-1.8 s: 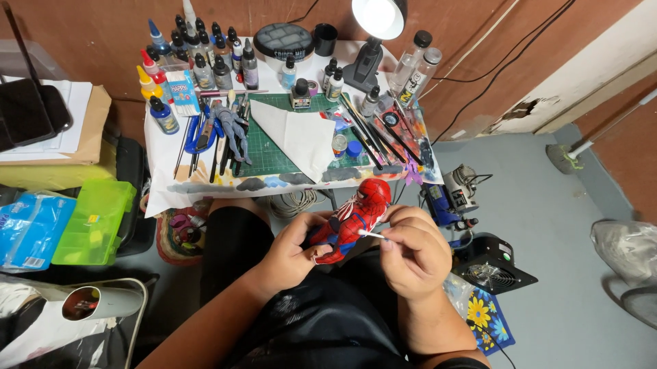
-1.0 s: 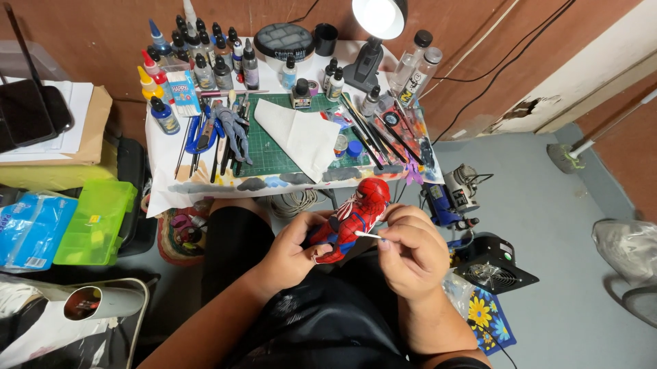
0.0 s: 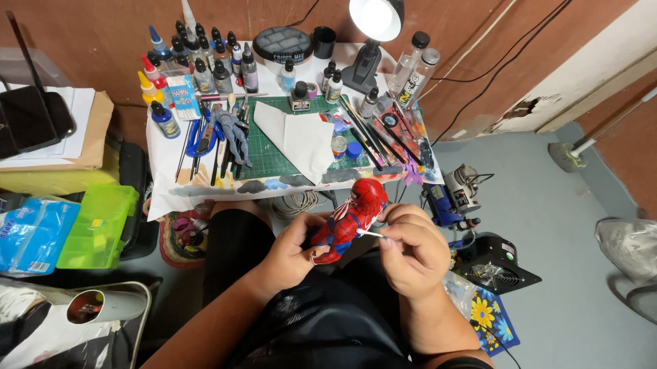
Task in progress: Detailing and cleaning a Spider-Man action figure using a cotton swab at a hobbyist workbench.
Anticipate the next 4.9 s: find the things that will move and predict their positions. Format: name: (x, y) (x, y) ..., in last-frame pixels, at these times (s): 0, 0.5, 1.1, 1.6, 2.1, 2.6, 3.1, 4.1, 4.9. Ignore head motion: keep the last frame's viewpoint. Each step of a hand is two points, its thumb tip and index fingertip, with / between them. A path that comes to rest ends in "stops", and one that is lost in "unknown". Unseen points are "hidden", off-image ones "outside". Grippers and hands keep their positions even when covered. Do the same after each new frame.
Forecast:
white cotton swab: (373, 234) (393, 246) (383, 253) (374, 250) (374, 249) (374, 246) (373, 243) (369, 242) (377, 237)
right hand: (382, 236)/(380, 233) (401, 246)/(397, 242) (391, 251)/(392, 246) (385, 250)/(385, 246) (386, 247)/(384, 245) (385, 244)/(384, 241) (385, 241)/(384, 240) (380, 243)/(379, 241) (386, 235)/(386, 235)

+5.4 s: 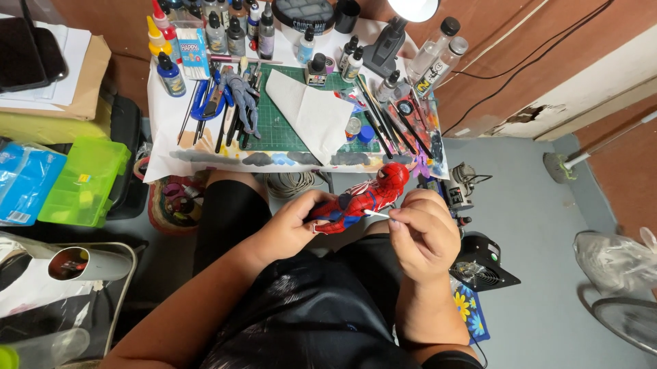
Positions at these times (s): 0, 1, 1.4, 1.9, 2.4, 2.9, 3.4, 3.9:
white cotton swab: (380, 214) (399, 213) (408, 200) (403, 209) (401, 205) stops
right hand: (392, 216)/(390, 213) (408, 213)/(406, 211) (419, 199)/(419, 200) (415, 209)/(413, 207) (411, 206)/(411, 205) stops

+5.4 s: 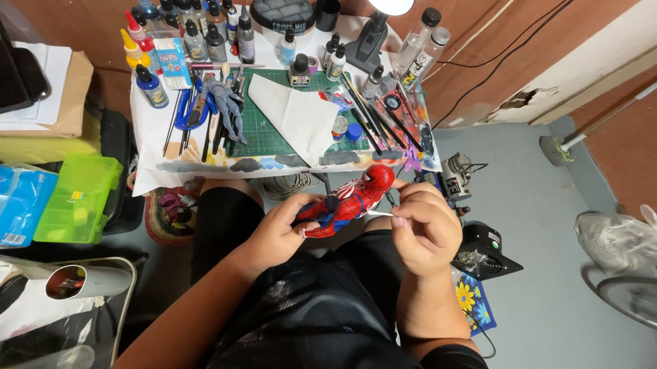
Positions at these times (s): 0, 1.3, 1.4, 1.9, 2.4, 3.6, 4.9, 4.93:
Spider-Man action figure: (347, 203) (337, 198) (335, 198) (336, 202) (339, 203) (341, 227) stops
white cotton swab: (383, 213) (412, 195) (410, 195) (406, 198) (408, 196) (383, 213) (378, 214) (378, 215)
left hand: (319, 223)/(321, 201) (319, 228)/(320, 224) (319, 229)/(318, 227) (318, 231)/(315, 234) (319, 230)/(324, 217) (324, 239)/(331, 212) (319, 240)/(323, 212) (319, 239)/(324, 212)
right hand: (393, 212)/(392, 212) (417, 194)/(415, 196) (414, 194)/(414, 195) (409, 195)/(409, 197) (414, 195)/(412, 196) (394, 210)/(392, 210) stops

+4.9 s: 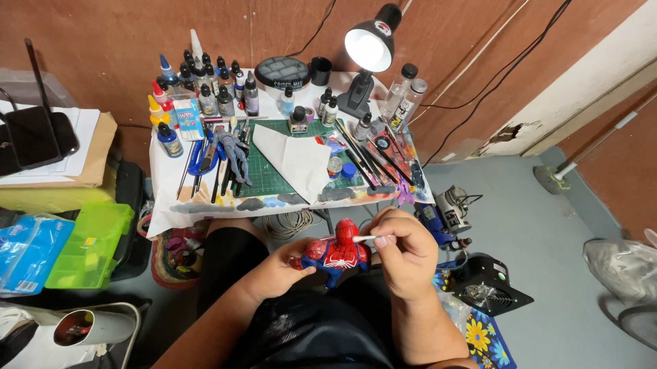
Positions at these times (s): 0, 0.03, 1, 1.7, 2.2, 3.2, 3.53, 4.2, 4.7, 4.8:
white cotton swab: (369, 238) (369, 239) (370, 235) (372, 240) (395, 245) (387, 252) (388, 246) (384, 252) (382, 246) (389, 254)
right hand: (377, 233)/(376, 234) (378, 233)/(377, 234) (380, 231)/(376, 234) (379, 235)/(377, 238) (403, 240)/(398, 242) (392, 246)/(390, 249) (392, 243)/(391, 246) (391, 245)/(388, 249) (389, 240)/(386, 244) (394, 246)/(391, 249)

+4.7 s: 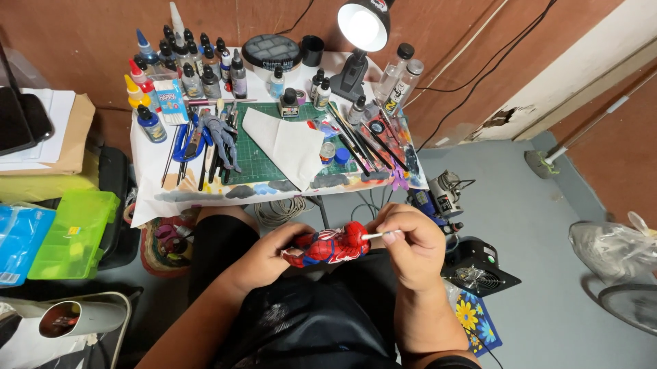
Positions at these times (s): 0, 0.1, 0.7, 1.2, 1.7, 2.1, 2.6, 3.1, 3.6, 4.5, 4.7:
Spider-Man action figure: (327, 246) (327, 245) (328, 246) (327, 248) (326, 252) (320, 254) (317, 254) (312, 235) (312, 228) (319, 222) (320, 222)
white cotton swab: (377, 235) (384, 243) (380, 235) (380, 239) (399, 230) (403, 231) (393, 232) (393, 221) (401, 210) (371, 215) (368, 214)
left hand: (307, 251)/(315, 231) (307, 252)/(315, 232) (308, 252)/(316, 232) (306, 252)/(314, 232) (309, 254)/(315, 230) (307, 249)/(310, 228) (303, 247)/(304, 228) (299, 246)/(297, 223) (299, 246)/(298, 210) stops
right hand: (384, 229)/(381, 233) (389, 235)/(386, 238) (387, 229)/(381, 234) (384, 232)/(381, 238) (405, 227)/(399, 229) (409, 228)/(407, 228) (399, 230)/(399, 229) (398, 223)/(397, 224) (405, 217)/(404, 211) (370, 217)/(376, 219) (367, 216)/(373, 217)

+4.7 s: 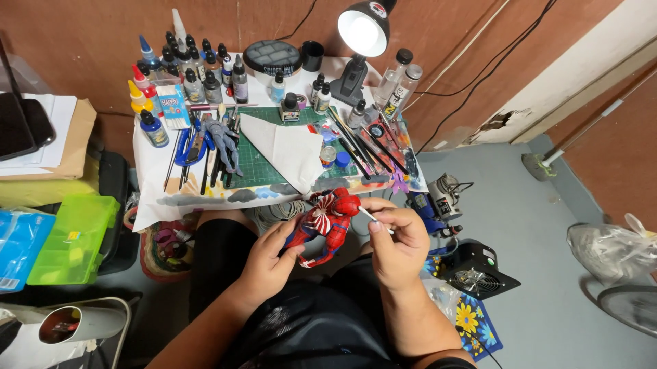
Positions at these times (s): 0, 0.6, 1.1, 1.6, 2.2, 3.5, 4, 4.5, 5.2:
Spider-Man action figure: (322, 224) (321, 224) (321, 224) (322, 224) (321, 226) (262, 199) (244, 179) (231, 172) (250, 164)
white cotton swab: (372, 216) (369, 217) (369, 218) (368, 221) (372, 214) hidden (302, 175) hidden hidden
white paper towel: (285, 149) (285, 149) (285, 149) (285, 149) (285, 149) (271, 260) (290, 200) hidden hidden
left hand: (304, 245)/(299, 217) (303, 245)/(299, 216) (304, 245)/(299, 216) (305, 245)/(300, 216) (307, 247)/(303, 218) (251, 236)/(229, 209) (227, 231)/(205, 208) (215, 226)/(191, 205) (242, 214)/(215, 194)
right hand: (370, 218)/(376, 219) (367, 218)/(374, 218) (368, 219)/(374, 219) (369, 220)/(375, 221) (371, 213)/(375, 214) (283, 251)/(282, 251) (305, 179)/(303, 180) (273, 166)/(273, 159) (271, 180)/(275, 164)

